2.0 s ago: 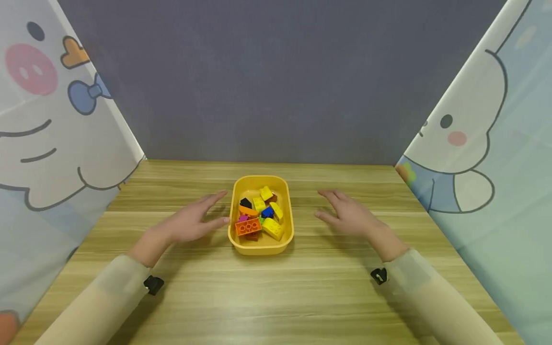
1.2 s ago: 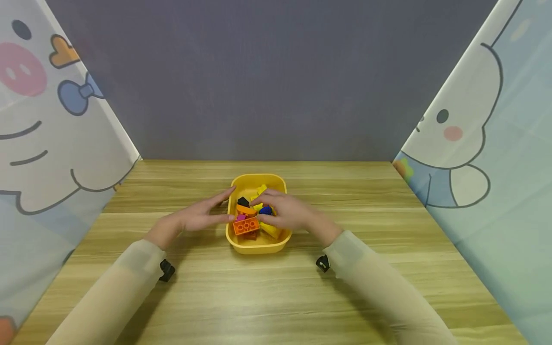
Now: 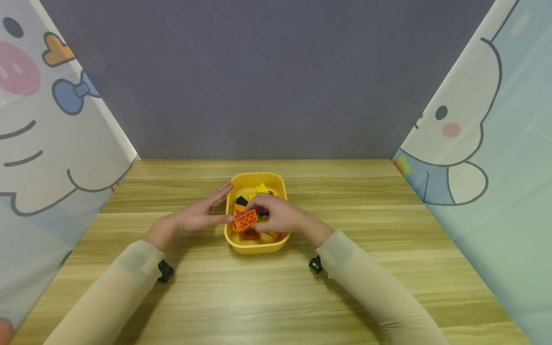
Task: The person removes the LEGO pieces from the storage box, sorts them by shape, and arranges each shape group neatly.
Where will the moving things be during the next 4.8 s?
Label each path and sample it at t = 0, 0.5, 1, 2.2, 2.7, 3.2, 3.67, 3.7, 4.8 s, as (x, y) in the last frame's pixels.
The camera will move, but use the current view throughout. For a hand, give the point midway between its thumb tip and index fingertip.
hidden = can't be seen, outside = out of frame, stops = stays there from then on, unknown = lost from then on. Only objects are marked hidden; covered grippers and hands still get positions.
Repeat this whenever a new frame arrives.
orange rectangular LEGO brick: (246, 219) (273, 197) (303, 178) (309, 181) (304, 186) stops
right hand: (246, 223) (269, 198) (302, 178) (306, 183) (299, 188) (302, 187) (298, 188) (298, 188) (297, 180)

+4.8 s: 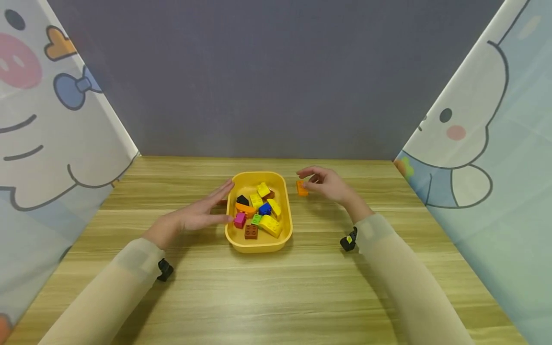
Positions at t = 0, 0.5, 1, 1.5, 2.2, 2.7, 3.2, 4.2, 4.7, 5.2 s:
orange rectangular LEGO brick: (245, 209) (245, 209) (245, 209) (245, 210) (247, 207) (248, 209) (246, 199) (303, 173) (320, 179) (319, 185)
right hand: (299, 180) (269, 193) (244, 206) (242, 215) (240, 207) (241, 210) (241, 199) (304, 173) (322, 178) (321, 184)

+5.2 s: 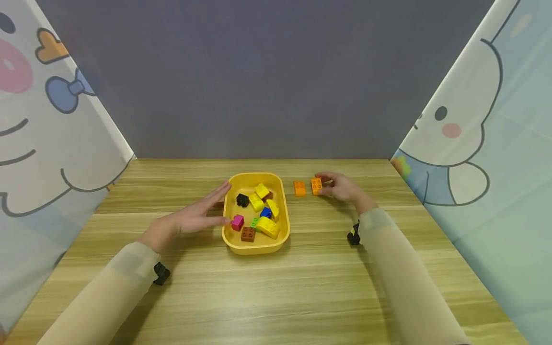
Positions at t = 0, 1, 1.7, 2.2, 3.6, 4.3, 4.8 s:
right hand: (318, 184) (315, 186) (316, 185) (324, 179) (249, 194) (249, 204) (250, 210)

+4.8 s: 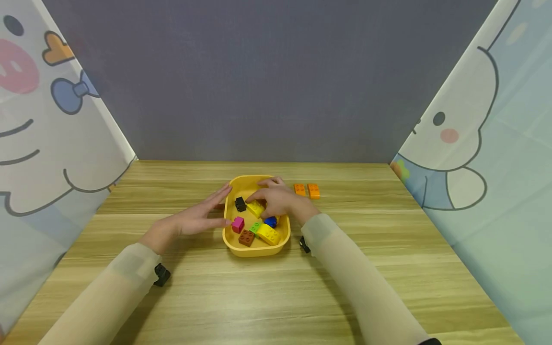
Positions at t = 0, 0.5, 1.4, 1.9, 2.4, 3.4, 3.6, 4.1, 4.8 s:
yellow curved LEGO brick: (255, 207) (254, 208) (270, 191) (305, 190) (331, 185) (332, 189) stops
right hand: (250, 211) (247, 210) (265, 193) (302, 192) (331, 186) (333, 188) (330, 190) stops

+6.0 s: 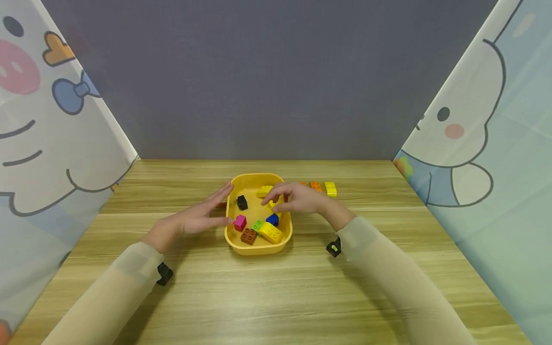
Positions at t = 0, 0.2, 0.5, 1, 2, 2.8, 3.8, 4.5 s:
yellow curved LEGO brick: (270, 232) (270, 232) (269, 232) (261, 229) (258, 227) (259, 206) (338, 179) (348, 188)
right hand: (267, 209) (261, 219) (260, 232) (256, 231) (255, 232) (257, 208) (341, 180) (352, 186)

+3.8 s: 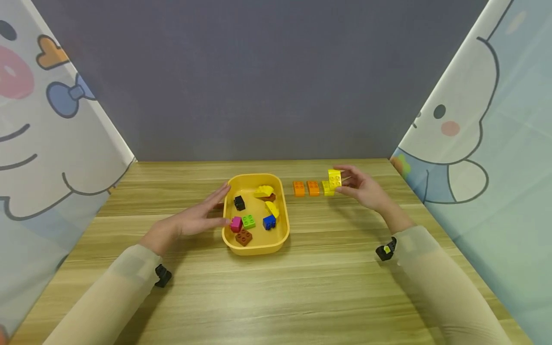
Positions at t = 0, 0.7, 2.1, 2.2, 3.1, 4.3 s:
yellow curved LEGO brick: (335, 178) (346, 187) stops
right hand: (337, 179) (349, 184) stops

